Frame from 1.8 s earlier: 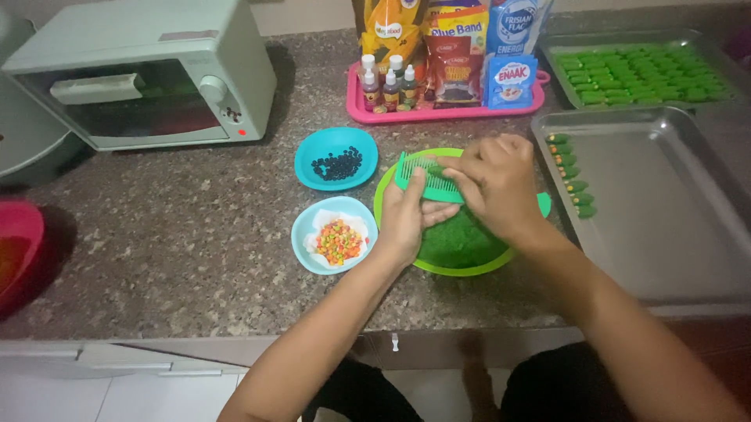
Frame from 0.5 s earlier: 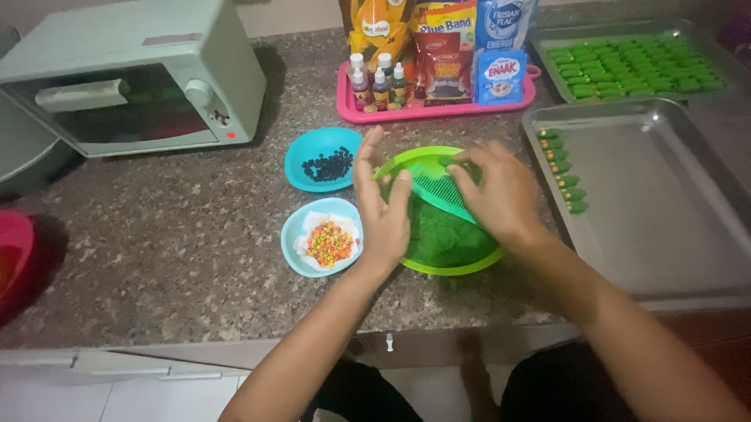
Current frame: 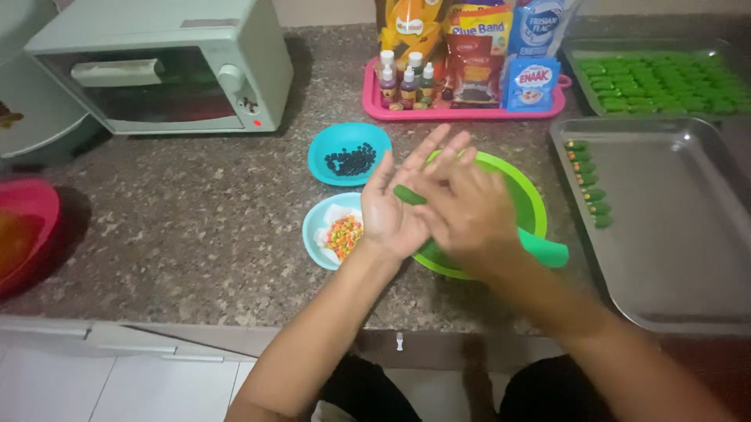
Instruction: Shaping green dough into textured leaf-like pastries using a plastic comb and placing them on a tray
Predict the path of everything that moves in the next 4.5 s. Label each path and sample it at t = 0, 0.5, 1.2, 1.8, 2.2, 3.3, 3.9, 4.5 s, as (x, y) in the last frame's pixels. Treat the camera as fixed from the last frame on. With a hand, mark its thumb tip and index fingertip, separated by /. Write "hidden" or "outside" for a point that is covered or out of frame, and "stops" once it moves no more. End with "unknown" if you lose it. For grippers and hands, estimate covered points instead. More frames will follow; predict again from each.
green plastic comb: (483, 223) (470, 198) (488, 215) stops
small green dough pastry: (410, 195) (332, 172) (306, 182) (301, 180) (313, 185) (322, 199) (314, 186) (310, 186)
left hand: (387, 149)/(443, 127) (333, 140)/(373, 103) (308, 163)/(339, 128) (299, 159)/(329, 124) (305, 149)/(348, 126) (301, 145)/(372, 144) (295, 139)/(343, 131) (289, 138)/(338, 125)
right hand: (410, 205)/(409, 176) (431, 190)/(424, 174) (348, 225)/(341, 222) (344, 233)/(348, 233) (347, 205)/(348, 200) (347, 188)/(325, 178) (350, 227)/(353, 226) (347, 226)/(353, 224)

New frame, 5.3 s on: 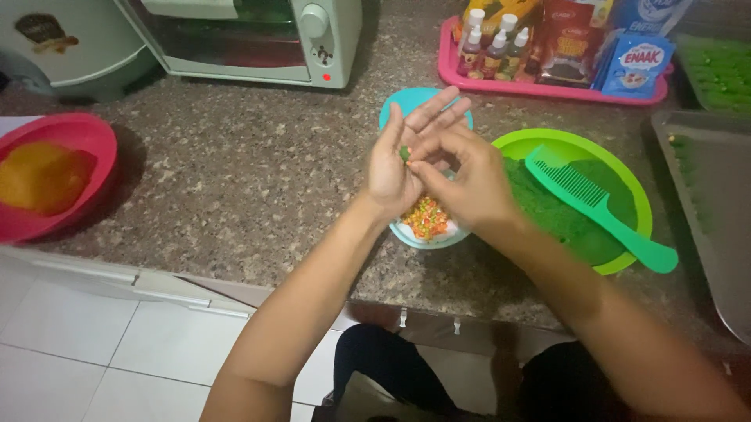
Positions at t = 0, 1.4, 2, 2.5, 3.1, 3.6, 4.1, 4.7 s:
green plastic comb: (593, 206) (593, 206) (593, 206) (593, 206) (593, 206) (593, 206) (589, 198) (596, 175)
small green dough pastry: (406, 156) (403, 157) (591, 111) (728, 236) (699, 245) (696, 240) (720, 244) (720, 244)
left hand: (396, 101)/(454, 89) (341, 108)/(427, 77) (430, 156)/(461, 151) (377, 160)/(396, 162) (328, 143)/(333, 131) (345, 146)/(350, 132) (541, 144)/(547, 128) (553, 272)/(554, 267)
right hand: (407, 167)/(412, 158) (406, 179)/(420, 157) (591, 129)/(596, 109) (741, 244)/(728, 236) (702, 258)/(706, 243) (707, 252)/(709, 237) (585, 227)/(604, 197) (611, 208)/(595, 176)

